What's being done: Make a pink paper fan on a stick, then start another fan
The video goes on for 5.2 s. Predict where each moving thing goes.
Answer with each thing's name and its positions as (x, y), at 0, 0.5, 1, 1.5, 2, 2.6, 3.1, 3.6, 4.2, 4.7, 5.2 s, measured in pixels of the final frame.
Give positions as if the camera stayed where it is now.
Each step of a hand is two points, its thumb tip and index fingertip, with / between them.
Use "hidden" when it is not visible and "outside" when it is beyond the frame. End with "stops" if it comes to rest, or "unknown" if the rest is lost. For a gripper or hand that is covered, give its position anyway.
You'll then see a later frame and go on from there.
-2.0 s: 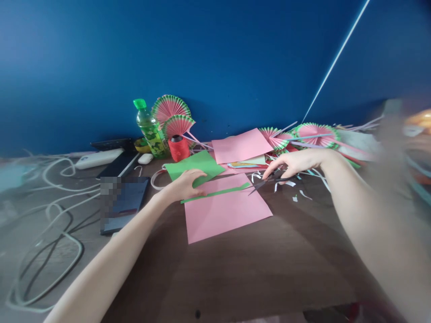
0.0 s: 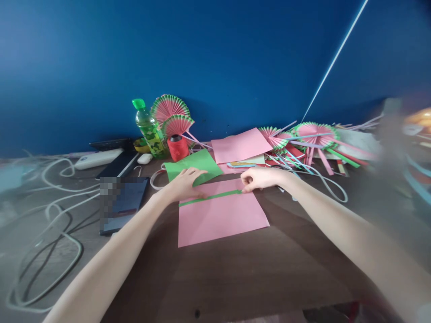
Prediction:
long green paper strip: (212, 196) (212, 196) (225, 196) stops
short green paper strip: hidden hidden (243, 190) (246, 191) (247, 191) hidden hidden hidden (247, 193) (248, 192) (245, 178)
left hand: (206, 198)/(207, 173) (206, 198)/(207, 174) (205, 198)/(207, 175) (205, 198)/(207, 174) (206, 187)/(206, 174) (219, 194)/(224, 196) stops
right hand: (243, 194)/(251, 187) (243, 194)/(251, 188) (248, 191)/(252, 188) (252, 191)/(255, 189) (251, 191)/(252, 187) (247, 193)/(243, 190) (244, 195)/(243, 192) (243, 194)/(244, 190) (253, 195)/(250, 191) (245, 192)/(246, 188) (243, 184)/(247, 177)

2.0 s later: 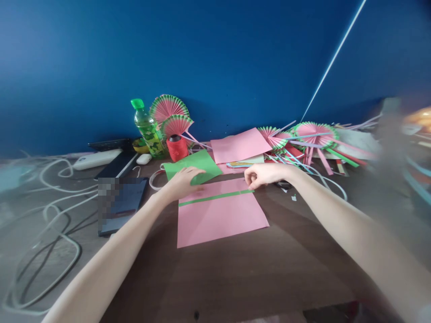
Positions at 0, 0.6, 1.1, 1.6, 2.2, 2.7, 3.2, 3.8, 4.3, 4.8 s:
short green paper strip: (246, 191) hidden hidden hidden (246, 193) (248, 192) (245, 178) (245, 178) (243, 174) (236, 166)
left hand: (205, 187)/(206, 174) (218, 194)/(224, 196) (217, 195)/(224, 197) (215, 194)/(223, 197) (215, 195)/(222, 196) (218, 195)/(225, 196) (218, 196)/(224, 196) (218, 197)/(223, 197) (218, 196)/(223, 196) (218, 189)/(224, 188)
right hand: (250, 191)/(251, 187) (246, 193)/(242, 190) (244, 195)/(243, 192) (243, 194)/(244, 190) (253, 195)/(250, 191) (244, 192)/(246, 188) (242, 184)/(247, 177) (246, 180)/(244, 176) (246, 180)/(242, 178) (240, 173)/(242, 172)

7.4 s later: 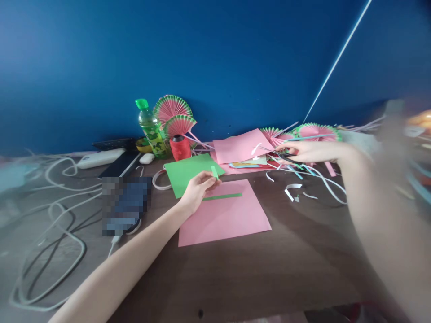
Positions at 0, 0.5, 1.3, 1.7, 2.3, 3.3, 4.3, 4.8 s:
black-handled scissors: (283, 152) (272, 156) (242, 178) (241, 178) (240, 179) (239, 178) (255, 165) (271, 180)
short green paper strip: (215, 172) (216, 174) (220, 179) (221, 180) (222, 180) (223, 180) (221, 181) (227, 187)
left hand: (218, 178)/(213, 178) (216, 176)/(215, 181) (221, 181)/(219, 185) (223, 182)/(220, 187) (223, 182)/(221, 187) (224, 182)/(221, 187) (222, 182)/(220, 187) (226, 188)/(225, 193)
right hand: (280, 161)/(274, 156) (274, 162)/(272, 156) (251, 183)/(239, 181) (251, 183)/(237, 182) (250, 183)/(236, 182) (248, 183)/(236, 183) (251, 169)/(245, 167) (251, 166)/(249, 170)

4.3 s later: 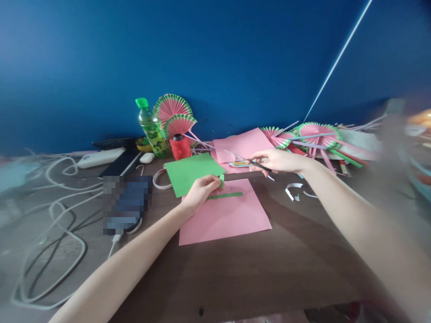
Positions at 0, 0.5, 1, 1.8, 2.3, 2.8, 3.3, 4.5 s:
black-handled scissors: (256, 164) (276, 179) stops
short green paper strip: (222, 180) (228, 186) (242, 190) (249, 193) stops
left hand: (222, 181)/(220, 186) (226, 187)/(225, 193) (223, 186)/(224, 194) (231, 199)/(238, 198) (230, 198)/(238, 198) (231, 199)/(238, 198) (232, 201)/(240, 199) (234, 201)/(239, 198)
right hand: (251, 169)/(245, 166) (251, 165)/(249, 169) (245, 184)/(249, 187) (253, 190)/(257, 191) stops

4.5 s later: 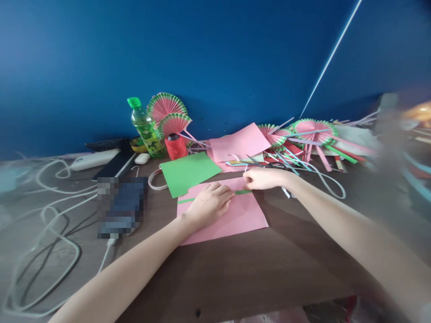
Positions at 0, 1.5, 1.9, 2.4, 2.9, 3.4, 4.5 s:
white tape roll: (158, 179) (160, 175) (160, 164) (204, 158) (212, 167) (217, 172) (214, 172)
left hand: (230, 201)/(236, 197) (166, 190)/(168, 188) (157, 170)/(161, 170) (200, 169)/(200, 166) (213, 176)/(212, 173) (215, 182)/(221, 178) (212, 172)/(216, 182)
right hand: (248, 188)/(252, 188) (241, 171)/(245, 178) (243, 165)/(245, 172) (234, 159)/(229, 158) (227, 168)/(214, 161) (225, 163)/(229, 165) (225, 164)/(233, 155)

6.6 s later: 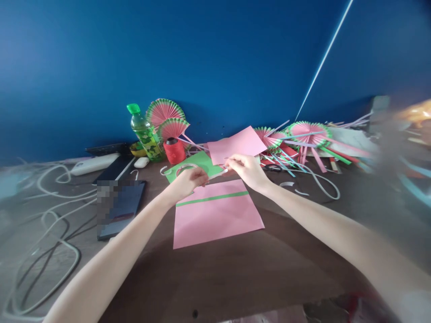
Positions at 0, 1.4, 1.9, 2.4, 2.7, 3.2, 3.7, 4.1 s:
piece of white tape: (217, 174) hidden (238, 192) (238, 192) stops
right hand: (229, 161)/(227, 167) (237, 174)/(246, 178) (237, 174)/(246, 179) (246, 186)/(250, 185) (248, 189)/(250, 189) (243, 198)/(246, 191) stops

